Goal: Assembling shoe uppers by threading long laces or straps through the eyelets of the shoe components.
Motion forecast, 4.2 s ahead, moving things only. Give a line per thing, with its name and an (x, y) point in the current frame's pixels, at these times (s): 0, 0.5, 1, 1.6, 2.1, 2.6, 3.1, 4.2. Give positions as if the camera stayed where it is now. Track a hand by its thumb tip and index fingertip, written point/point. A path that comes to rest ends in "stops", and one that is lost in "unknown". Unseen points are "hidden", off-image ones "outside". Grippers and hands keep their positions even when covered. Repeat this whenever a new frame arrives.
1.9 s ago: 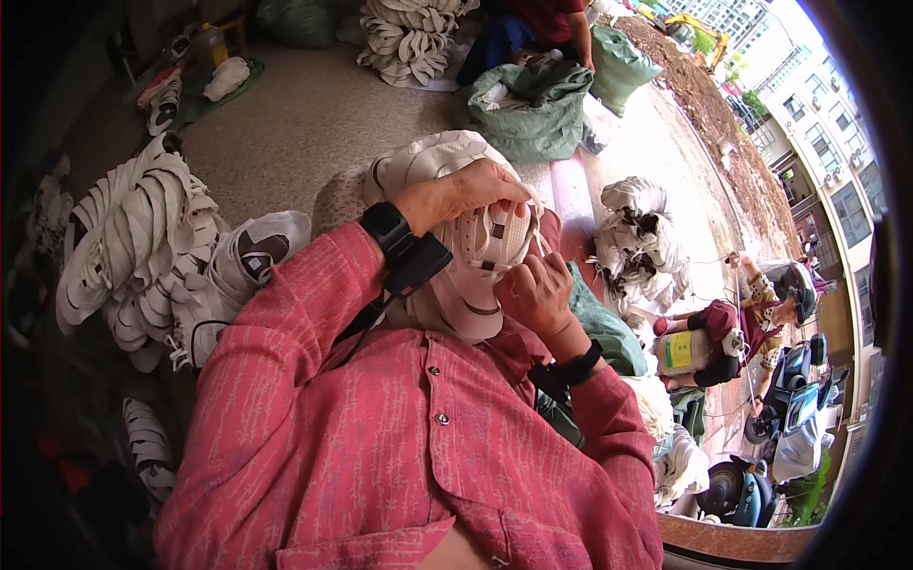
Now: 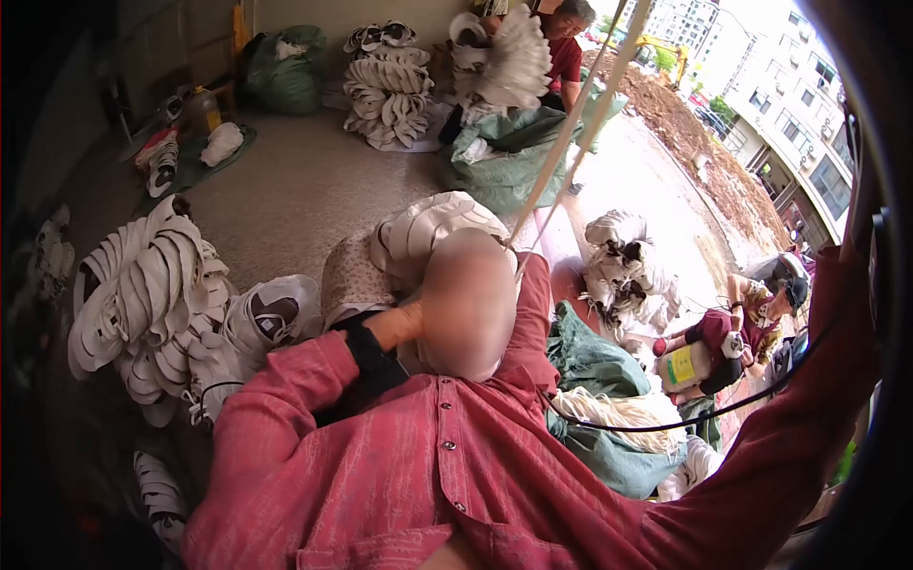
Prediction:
white shoelace: hidden hidden (469, 293) (486, 306) (495, 314) (493, 317) (498, 312) (461, 312)
white mesh shoe upper: (471, 313) (465, 296) (479, 299) (497, 303) (494, 302) (492, 303) (492, 304) (487, 296)
left hand: (485, 318)/(499, 268) (483, 360)/(506, 300) (354, 189)/(377, 194) (479, 293)/(483, 284) (493, 299)/(495, 293) (492, 306)/(493, 303) (489, 310)/(494, 303) (482, 245)/(477, 244)

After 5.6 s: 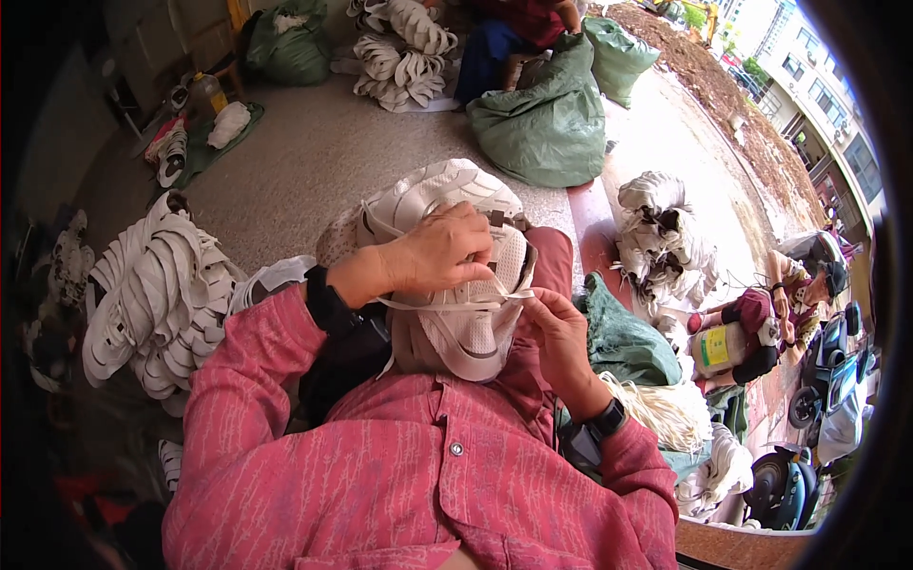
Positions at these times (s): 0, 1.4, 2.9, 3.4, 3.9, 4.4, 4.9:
white shoelace: (471, 304) (419, 297) hidden (287, 309) (423, 326) (450, 298) (416, 327)
white mesh shoe upper: (471, 306) (462, 303) (466, 301) (464, 302) (463, 301) (462, 297) (447, 309)
left hand: (486, 278)/(473, 262) (376, 295)/(401, 286) unknown
right hand: (531, 298)/(526, 298) (493, 264)/(501, 259) (509, 303)/(487, 304) (487, 309)/(487, 300) (469, 339)/(467, 316) (472, 325)/(467, 311) (474, 340)/(462, 323)

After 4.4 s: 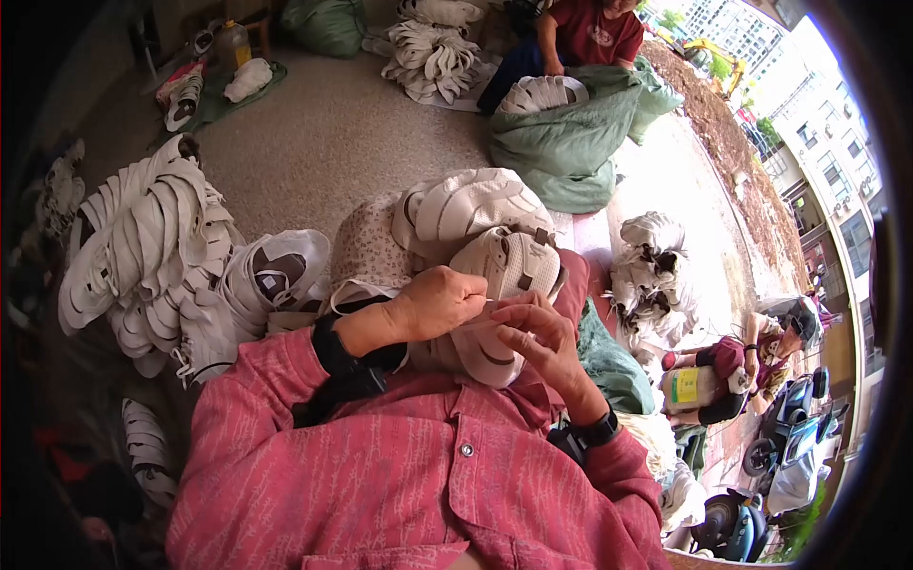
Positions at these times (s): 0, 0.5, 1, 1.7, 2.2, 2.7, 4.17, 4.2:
white shoelace: (482, 305) (450, 330) (492, 323) (485, 322) (465, 329) (563, 268) (544, 284) (549, 286)
left hand: (484, 305)/(474, 306) (487, 298)/(508, 277) (472, 305)/(489, 287) (479, 301)/(478, 282) (480, 310)/(480, 296) (500, 324)/(494, 302) (489, 313)/(484, 296) (487, 314)/(481, 296)
right hand: (503, 335)/(498, 321) (512, 351)/(504, 333) outside outside (511, 304)/(506, 293) (640, 242)/(636, 242) (649, 272)/(646, 261) (670, 277)/(668, 266)

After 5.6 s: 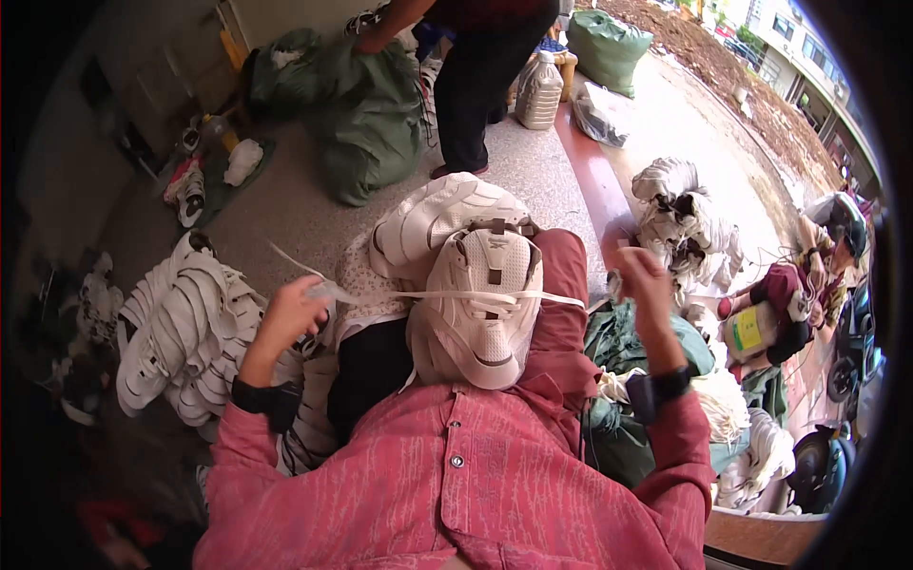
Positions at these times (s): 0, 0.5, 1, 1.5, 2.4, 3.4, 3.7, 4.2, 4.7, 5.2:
white shoelace: (456, 295) (519, 306) (525, 308) (528, 303) (473, 299) (486, 302) (477, 275) (484, 301) (342, 250) (356, 274)
white mesh shoe upper: (478, 306) (487, 318) (488, 319) (487, 319) (483, 309) (475, 312) (462, 313) (455, 310) (455, 310) (463, 308)
left hand: (322, 292)/(324, 280) (517, 291)/(520, 282) (516, 297)/(516, 290) (519, 300)/(520, 294) (310, 190)/(303, 179) (503, 257)/(488, 262) (460, 214)/(455, 233) (371, 275)/(388, 275) (231, 215)/(267, 216) (148, 229)/(157, 216)
right hand: (635, 254)/(629, 253) (533, 307)/(531, 314) (538, 297)/(531, 306) (535, 305)/(535, 271) (547, 266)/(545, 260) (532, 304)/(534, 296) (514, 284)/(517, 267) (662, 235)/(653, 226) (623, 296)/(623, 290) (540, 310)/(528, 294)

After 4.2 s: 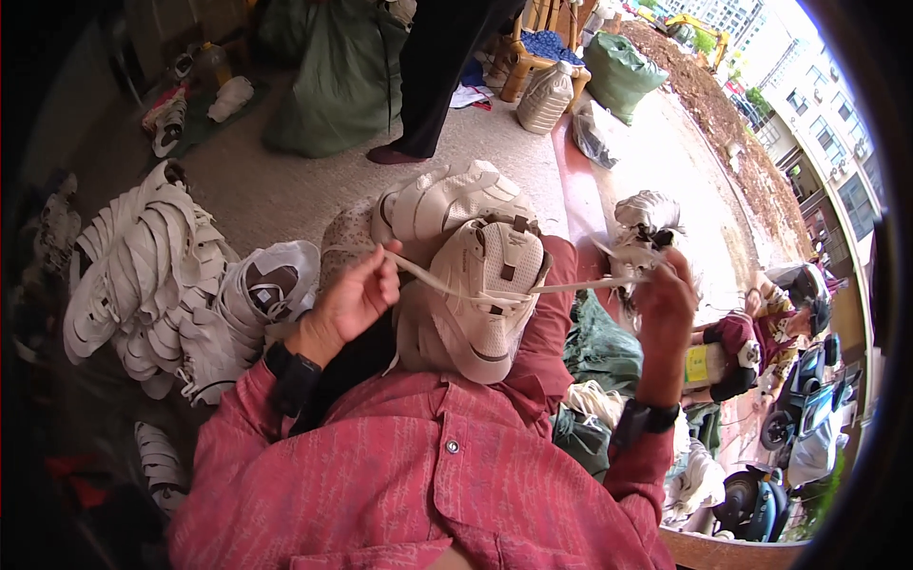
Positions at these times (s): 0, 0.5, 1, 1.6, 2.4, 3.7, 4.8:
white shoelace: (492, 295) (411, 221) (347, 240) (493, 293) (505, 301) (519, 284) (474, 304)
white mesh shoe upper: (482, 302) (482, 302) (491, 302) (487, 304) (485, 309) (499, 313) (475, 309)
left hand: (374, 246)/(392, 249) (280, 142)/(322, 155) (130, 147)/(143, 134) (513, 261)/(512, 261) (534, 273)/(530, 270) (536, 260)/(529, 267) (464, 291)/(457, 295)
right hand: (667, 268)/(660, 259) (614, 313)/(614, 308) (542, 313)/(534, 296) (539, 315)/(529, 295) (548, 322)/(535, 304) (548, 290)/(556, 265) (512, 293)/(507, 282)

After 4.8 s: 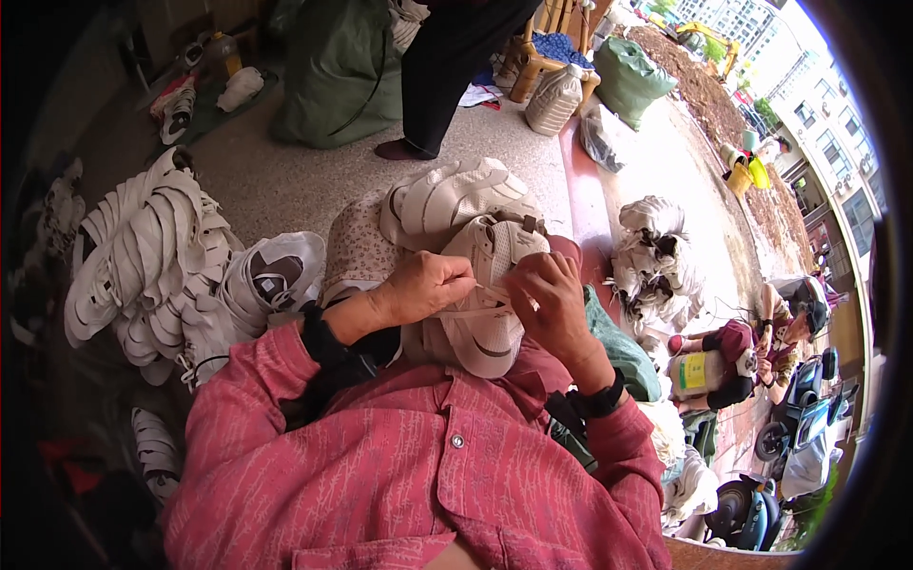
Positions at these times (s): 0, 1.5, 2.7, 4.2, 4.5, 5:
white shoelace: (479, 299) (480, 294) (566, 244) (633, 262) (526, 296) (409, 229)
left hand: (470, 286)/(463, 290) (474, 267)/(461, 279) (522, 333)/(512, 289) (611, 261)/(618, 205) (796, 219)/(766, 260) (121, 81)/(125, 81)
right hand: (517, 289)/(513, 278) (496, 282)/(493, 271) (639, 217)/(623, 213) (813, 239)/(810, 198) (842, 216)/(837, 151) (564, 284)/(555, 303)

